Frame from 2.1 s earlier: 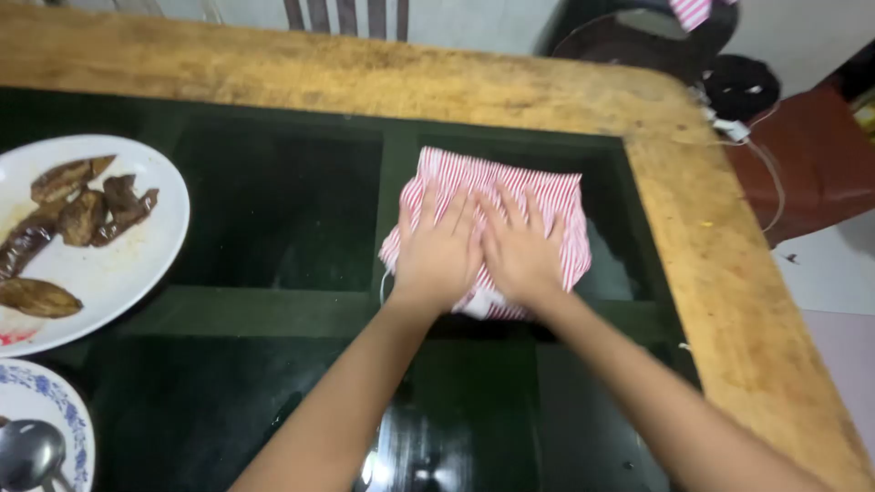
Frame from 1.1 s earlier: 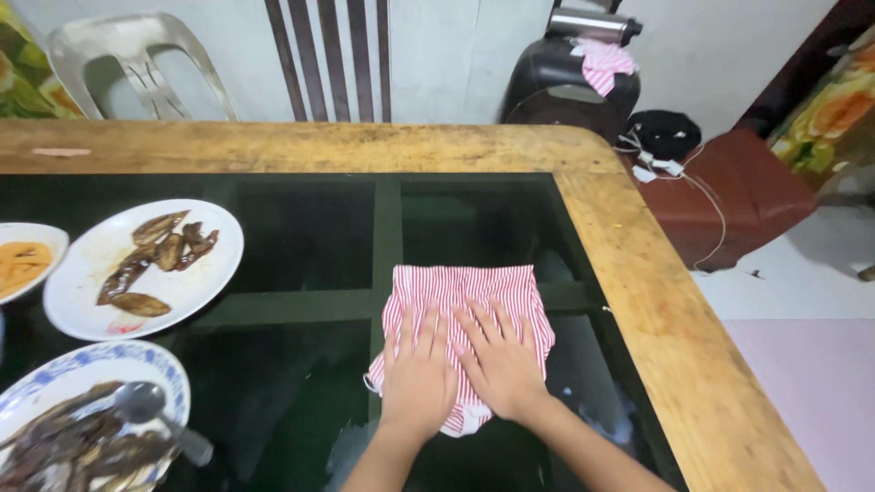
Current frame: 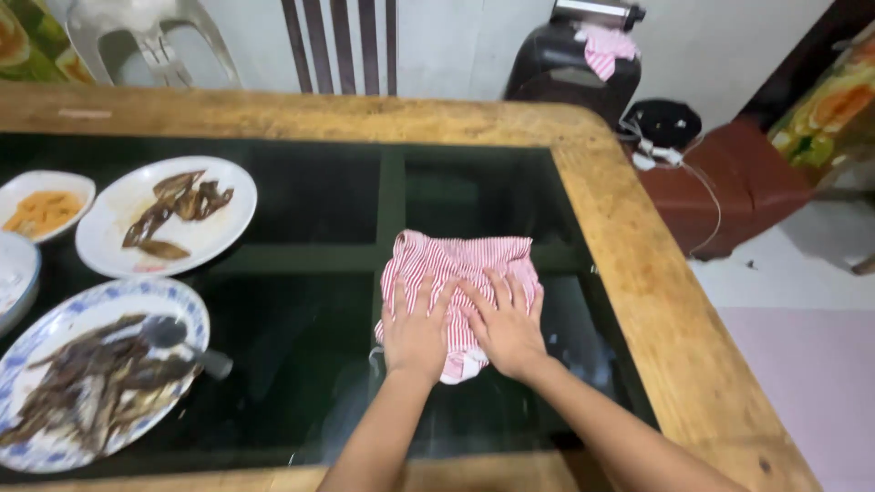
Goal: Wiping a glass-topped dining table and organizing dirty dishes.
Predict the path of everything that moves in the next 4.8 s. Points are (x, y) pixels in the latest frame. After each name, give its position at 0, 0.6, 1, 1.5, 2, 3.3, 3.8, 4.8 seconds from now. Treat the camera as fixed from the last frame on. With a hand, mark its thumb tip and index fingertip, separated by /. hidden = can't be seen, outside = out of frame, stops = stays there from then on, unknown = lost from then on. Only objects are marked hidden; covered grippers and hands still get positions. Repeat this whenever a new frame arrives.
red-and-white striped cloth: (458, 298) (525, 354) (565, 395) (544, 275) (520, 299) (341, 284) (484, 435) (530, 373)
left hand: (448, 319)/(452, 279) (510, 388)/(516, 346) (564, 447)/(558, 389) (546, 305)/(541, 269) (502, 345)/(505, 302) (331, 327)/(321, 284) outside/(457, 448) (489, 407)/(479, 373)
right hand: (465, 315)/(463, 281) (540, 370)/(536, 346) (568, 431)/(565, 378) (555, 295)/(550, 257) (525, 327)/(522, 299) (348, 317)/(348, 283) outside/(493, 455) (519, 429)/(529, 372)

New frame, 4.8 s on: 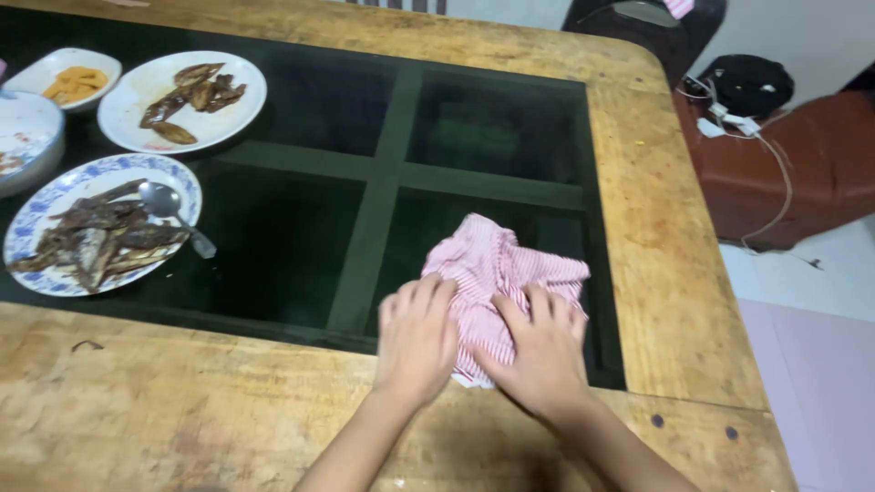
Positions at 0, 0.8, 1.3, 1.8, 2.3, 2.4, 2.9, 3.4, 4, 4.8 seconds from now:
red-and-white striped cloth: (499, 294) (455, 184) (489, 285) (518, 136) (391, 186) (397, 208) (542, 192) (454, 165) (507, 304) (423, 280)
left hand: (452, 319)/(449, 286) (327, 268)/(318, 224) (317, 269)/(315, 218) (328, 253)/(318, 204) (328, 256)/(321, 206) (325, 254)/(320, 209) (345, 205)/(338, 160) (345, 207)/(338, 162) (338, 234)/(326, 185) (288, 326)/(269, 277)
right hand: (476, 343)/(498, 293) (417, 204)/(426, 177) (458, 309)/(460, 272) (464, 142)/(490, 116) (361, 193)/(368, 165) (375, 224)/(375, 190) (501, 196)/(520, 167) (415, 174)/(430, 150) (477, 323)/(487, 284) (392, 332)/(396, 290)

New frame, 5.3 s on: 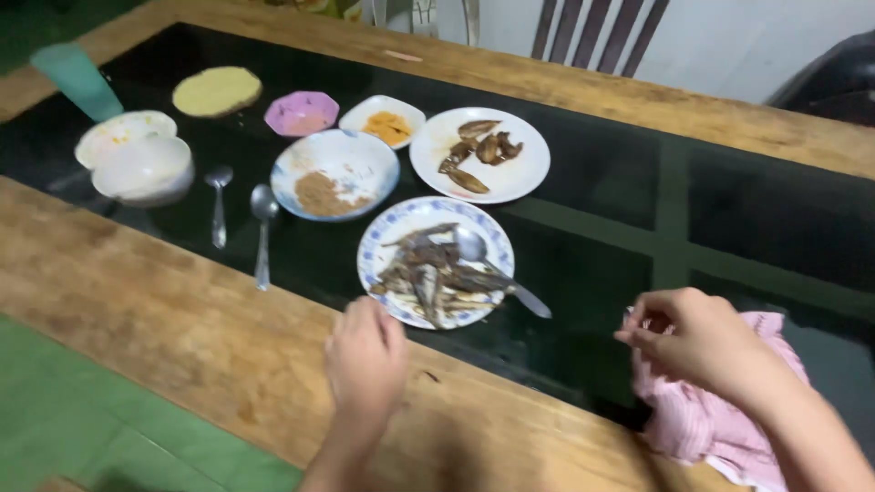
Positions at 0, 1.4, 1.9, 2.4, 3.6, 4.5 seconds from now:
blue floral bowl of brown food: (335, 175) (327, 195) stops
purple octagonal bowl: (301, 113) (301, 113) (301, 113) (288, 140) (139, 147) (120, 150)
metal spoon: hidden (111, 185) (111, 185) (111, 185) (111, 185) (82, 191)
left hand: (385, 315)/(384, 316) (310, 236)/(314, 224) (281, 171)/(272, 167) (284, 166)/(297, 162) (142, 167)/(162, 171) (99, 165)/(114, 169)
right hand: (617, 337)/(628, 348) (368, 215)/(369, 224) (365, 220)/(364, 229) (362, 220)/(360, 229) (175, 157)/(188, 169) (41, 198)/(38, 216)

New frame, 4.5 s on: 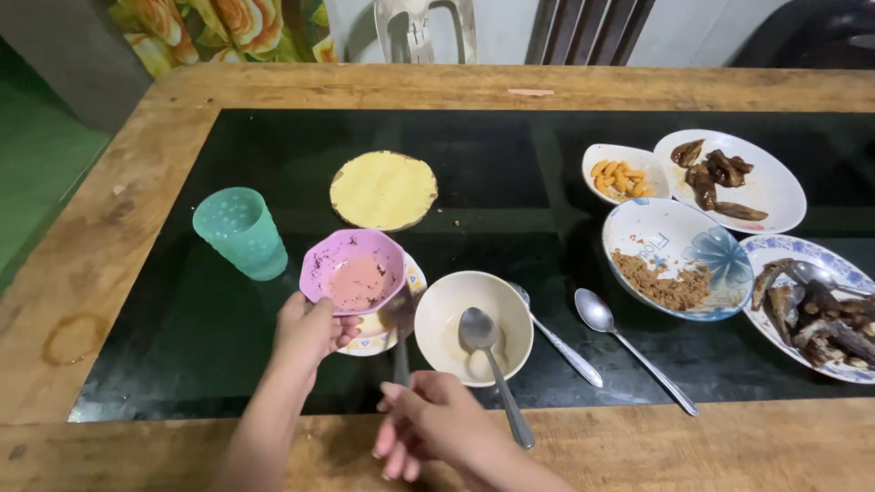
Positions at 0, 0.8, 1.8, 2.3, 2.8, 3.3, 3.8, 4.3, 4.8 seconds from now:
metal spoon: (401, 348) (505, 363) stops
metal spoon: (555, 340) (555, 340) (555, 340) (555, 340) (520, 324) (548, 310) (519, 346) (520, 356) (520, 356)
metal spoon: (629, 346) (629, 346) (581, 320) (552, 311) (524, 324) (563, 310) (531, 338) (525, 352) (525, 352)
left hand: (327, 301)/(332, 298) (335, 297)/(299, 300) (516, 373)/(544, 367) (525, 362)/(540, 355) (515, 378)/(532, 378) (501, 386)/(521, 391) (495, 393)/(517, 402) (473, 391)/(492, 418) (326, 309)/(318, 314)
right hand: (388, 383)/(385, 408) (543, 384)/(542, 412) (577, 334)/(590, 321) (557, 318)/(568, 319) (522, 337)/(532, 337) (564, 318)/(570, 316) (527, 344)/(536, 342) (540, 320)/(541, 323) (520, 315)/(520, 315)

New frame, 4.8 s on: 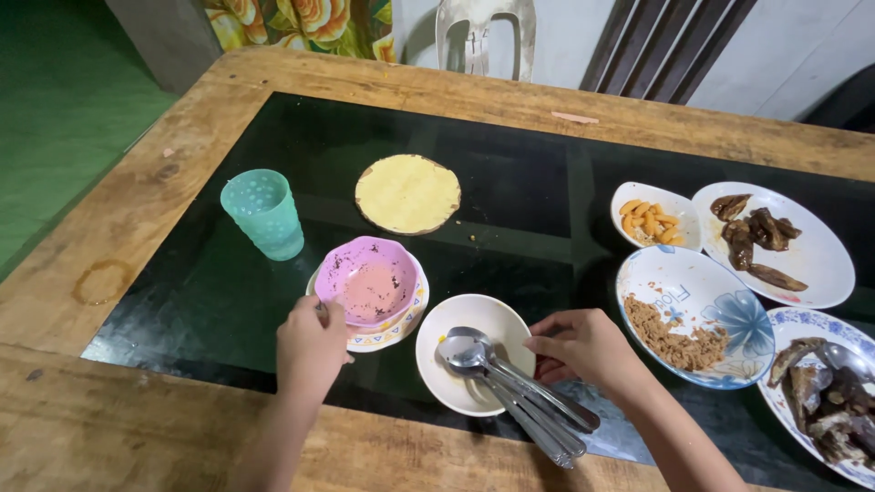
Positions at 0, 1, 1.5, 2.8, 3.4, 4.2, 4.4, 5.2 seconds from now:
purple octagonal bowl: (366, 282) (470, 330) (479, 353) (453, 316) (368, 291) (351, 291) (311, 283) (163, 201)
plain white bowl: (474, 354) (474, 354) (474, 354) (459, 320) (373, 293) (358, 291) (322, 284) (184, 206)
small plate with yellow patterned rim: (372, 309) (372, 309) (372, 309) (372, 309) (372, 309) (319, 309) (277, 299) (149, 227)
green plastic cup: (262, 215) (262, 215) (262, 215) (262, 215) (262, 215) (262, 213) (241, 204) (35, 217)
metal spoon: (505, 398) (533, 393) (589, 359) (498, 369) (398, 331) (375, 326) (325, 322) (174, 232)
metal spoon: (513, 394) (546, 392) (607, 360) (503, 372) (399, 331) (369, 321) (315, 314) (166, 227)
metal spoon: (521, 380) (540, 385) (593, 348) (509, 341) (414, 311) (394, 312) (350, 306) (193, 221)
metal spoon: (526, 377) (545, 384) (600, 337) (515, 340) (419, 309) (400, 307) (355, 303) (195, 218)
left hand: (338, 300)/(329, 303) (432, 341)/(429, 345) (435, 360)/(424, 365) (388, 309)/(409, 322) (317, 282)/(319, 265) (287, 230)/(215, 168) (260, 220)/(210, 171) (49, 223)/outside
right hand: (530, 340)/(530, 339) (526, 405)/(545, 431) (603, 361)/(625, 412) (507, 279)/(490, 303) (432, 269)/(420, 282) (399, 305)/(401, 286) (359, 311)/(364, 293) (215, 231)/(228, 222)

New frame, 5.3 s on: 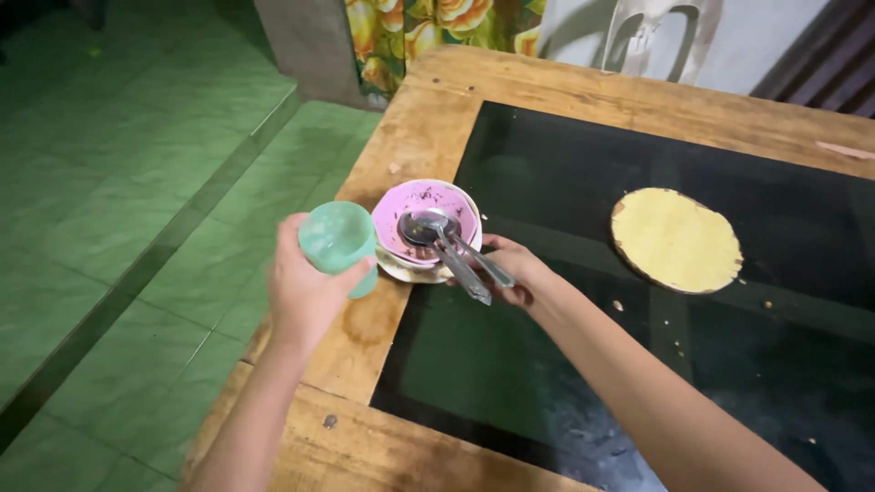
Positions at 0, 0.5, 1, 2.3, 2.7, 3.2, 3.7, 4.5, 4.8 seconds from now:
small plate with yellow patterned rim: (418, 250) (418, 235) (433, 235) (433, 235) (433, 235) (433, 235) (433, 235) hidden hidden
green plastic cup: (339, 246) (349, 267) (377, 288) (377, 288) (377, 288) (377, 288) (377, 288) hidden hidden
round yellow trivet: (677, 241) (677, 241) (677, 241) (687, 226) (607, 200) (442, 145) (499, 155) hidden hidden
metal spoon: (451, 260) (436, 246) (457, 245) (457, 245) (457, 245) (457, 245) (457, 245) hidden hidden
metal spoon: (454, 257) (439, 243) (460, 244) (460, 244) (460, 244) (460, 244) (460, 244) hidden hidden
left hand: (370, 260)/(310, 218) (381, 282)/(321, 238) (383, 234)/(328, 197) (633, 200)/(601, 205) (565, 186)/(554, 182) (424, 157)/(433, 148) (557, 184)/(551, 176) outside outside
right hand: (461, 256)/(464, 244) (455, 246)/(447, 230) (678, 282)/(662, 290) (749, 237)/(732, 228) (730, 230)/(718, 215) (821, 313)/(777, 291) outside/(858, 326) outside outside

